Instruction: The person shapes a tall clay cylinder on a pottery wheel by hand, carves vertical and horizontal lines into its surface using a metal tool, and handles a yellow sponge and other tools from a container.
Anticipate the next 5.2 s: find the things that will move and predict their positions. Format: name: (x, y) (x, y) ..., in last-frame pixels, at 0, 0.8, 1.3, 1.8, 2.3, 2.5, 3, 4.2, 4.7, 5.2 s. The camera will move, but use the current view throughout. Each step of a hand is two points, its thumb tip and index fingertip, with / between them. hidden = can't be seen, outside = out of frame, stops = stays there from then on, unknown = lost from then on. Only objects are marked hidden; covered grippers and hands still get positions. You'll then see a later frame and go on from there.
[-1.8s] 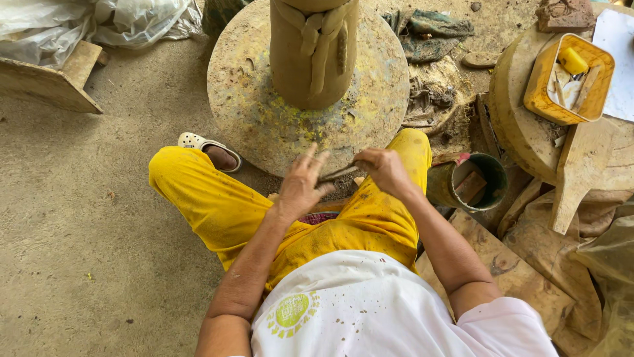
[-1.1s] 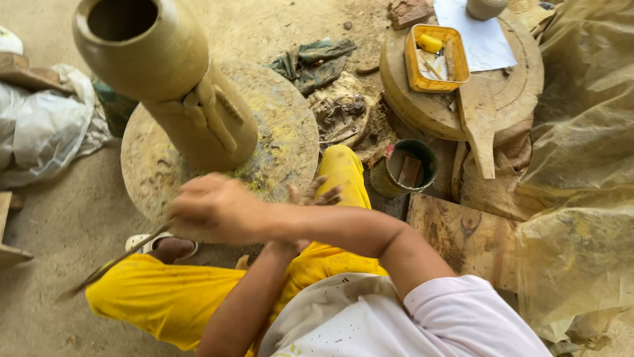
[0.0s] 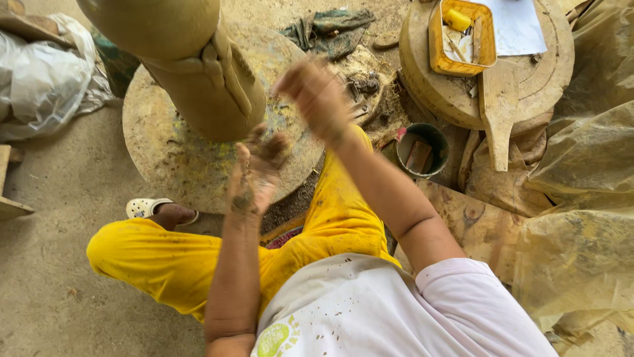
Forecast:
thin clay-covered modeling tool: hidden (347, 30) (296, 135) (287, 164) (255, 182) (255, 182) (255, 182) (266, 185) (254, 171) (260, 181)
tall clay cylinder vase: (193, 61) (193, 61) (193, 61) (204, 104) (208, 103) (209, 88) stops
left hand: (241, 145)/(252, 139) (319, 162)/(319, 151) (250, 218)/(210, 190) (239, 209)/(223, 203) (233, 203)/(205, 184) (235, 204)/(205, 184) (236, 203)/(207, 183) (257, 195)/(256, 187) (263, 183)/(245, 169) (274, 187)/(254, 162)
right hand: (302, 58)/(306, 65) (349, 54)/(337, 61) (324, 138)/(324, 139) (315, 161)/(311, 157) (279, 151)/(266, 137) (239, 125)/(226, 99) (231, 125)/(219, 96) (295, 168)/(289, 161) (295, 156)/(282, 146) (412, 101)/(413, 89)

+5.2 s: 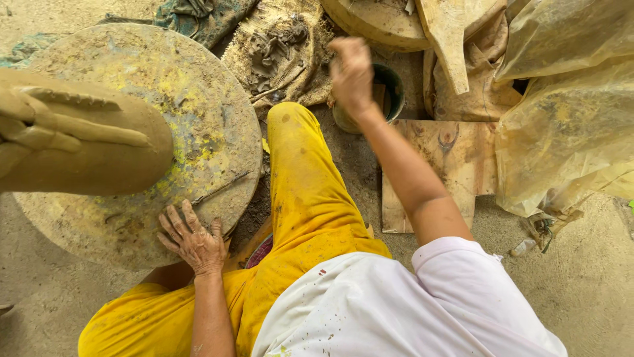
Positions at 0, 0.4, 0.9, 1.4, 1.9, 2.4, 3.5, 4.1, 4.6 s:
yellow plastic tool container: hidden outside outside (325, 12) (244, 173) (247, 184) (274, 206) stops
round yellow sponge: outside outside outside outside outside outside (256, 210) (215, 221) (209, 228)
beige flexible smoothing strip: hidden hidden hidden (205, 229) (205, 229) (205, 229) (205, 229) (246, 246) (248, 250)
left hand: (222, 217)/(188, 201) (220, 216)/(196, 198) (208, 211)/(198, 205) (176, 237)/(170, 232) (168, 241)/(154, 237) (206, 233)/(207, 213) (255, 232)/(236, 213) (199, 251)/(176, 243) (195, 257)/(171, 249)
right hand: (337, 59)/(332, 46) (374, 14)/outside (379, 1)/outside (362, 58)/(366, 62) (314, 167)/(290, 168) (277, 136)/(261, 119) (300, 167)/(286, 144) (293, 217)/(266, 214) (299, 221)/(254, 219)

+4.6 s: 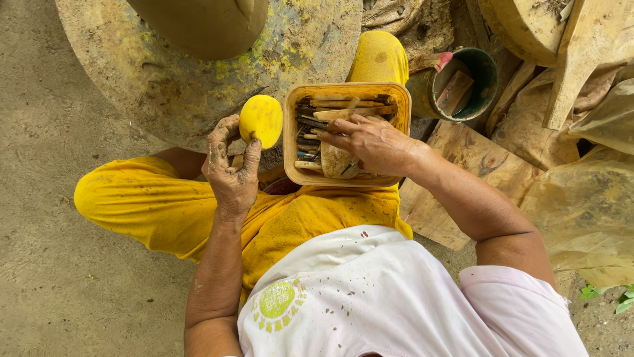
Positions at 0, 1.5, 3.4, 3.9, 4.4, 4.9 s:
yellow plastic tool container: (347, 134) (347, 134) (344, 133) (354, 128) (365, 126) (355, 126)
round yellow sponge: (261, 121) (270, 123) (311, 122) stops
beige flexible smoothing strip: (338, 159) (374, 106) hidden hidden hidden hidden
left hand: (256, 140)/(237, 119) (265, 143)/(248, 123) (305, 137)/(312, 111) (320, 120)/(326, 92) (319, 112)/(333, 86) (290, 110)/(300, 88)
right hand: (363, 160)/(321, 135) (366, 134)/(362, 81) unknown

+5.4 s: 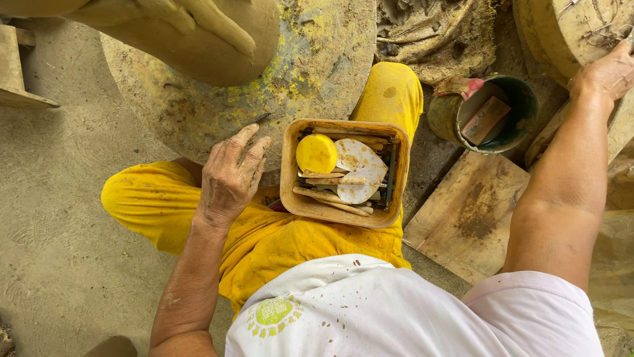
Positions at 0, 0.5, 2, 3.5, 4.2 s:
yellow plastic tool container: (345, 174) (340, 176) hidden outside outside
small metal carving knife: (629, 37) hidden hidden (251, 186) (354, 123)
round paint-stained pottery wheel: (238, 55) (238, 55) (238, 55) (238, 55) (242, 39)
left hand: (261, 158)/(267, 139) (286, 183)/(284, 170) unknown
right hand: (614, 52)/(608, 50) (611, 65)/(630, 45) (577, 77)/(595, 53) (263, 192)/(263, 193) (354, 128)/(352, 123)

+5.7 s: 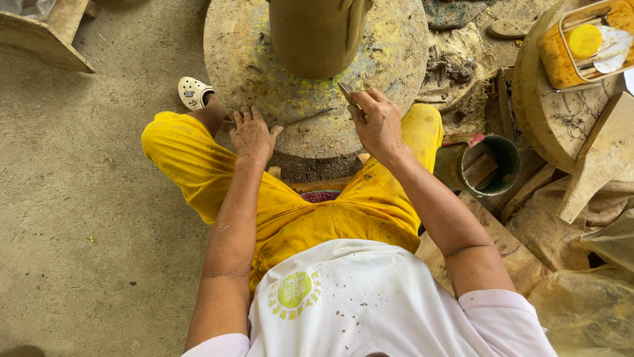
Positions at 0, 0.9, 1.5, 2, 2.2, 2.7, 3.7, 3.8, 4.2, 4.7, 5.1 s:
small metal carving knife: (349, 96) (362, 48) (352, 21) (356, 17) (355, 17) (358, 15) hidden hidden hidden hidden hidden
left hand: (283, 128)/(250, 106) (288, 136)/(261, 118) (297, 143)/(271, 122) (300, 145)/(276, 124) stops
right hand: (350, 106)/(351, 98) (367, 61)/(369, 59) (362, 35)/(365, 41) (363, 30)/(367, 38) (363, 29)/(368, 37) (364, 27)/(370, 36) (359, 14)/(364, 3) (359, 13)/(362, 10) (351, 11)/(357, 18) (359, 17)/outside (346, 12)/(356, 5)

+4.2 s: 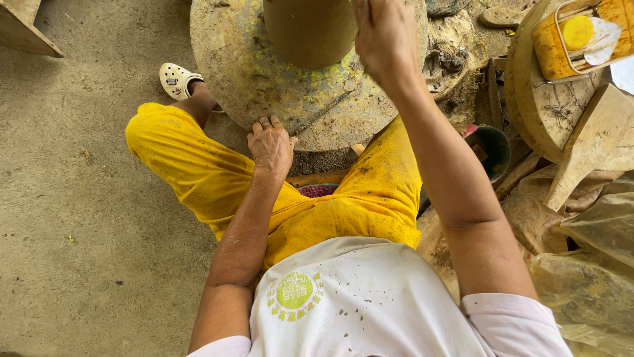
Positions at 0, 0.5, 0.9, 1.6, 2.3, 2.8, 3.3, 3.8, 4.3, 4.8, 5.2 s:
small metal carving knife: hidden hidden hidden hidden (352, 190) (386, 74) (354, 47) (352, 35) (351, 32) (351, 28) (347, 24)
round paint-stained pottery wheel: (309, 48) (309, 48) (309, 48) (309, 48) (309, 48) (309, 48) (317, 45) (325, 44) stops
left hand: (296, 141)/(271, 119) (296, 140)/(272, 116) (296, 141)/(272, 117) (313, 136)/(292, 98) (338, 192)/(331, 192) (273, 113)/(265, 112) (254, 90)/(257, 94) stops
right hand: outside/(362, 7) (365, 7)/outside (353, 2)/outside (368, 98)/(368, 102) (374, 199)/(370, 182) (393, 92)/(398, 96) (356, 65)/(361, 67) (353, 56)/(359, 54) (351, 49)/(356, 57) (350, 47)/(356, 54) (348, 42)/(352, 54)

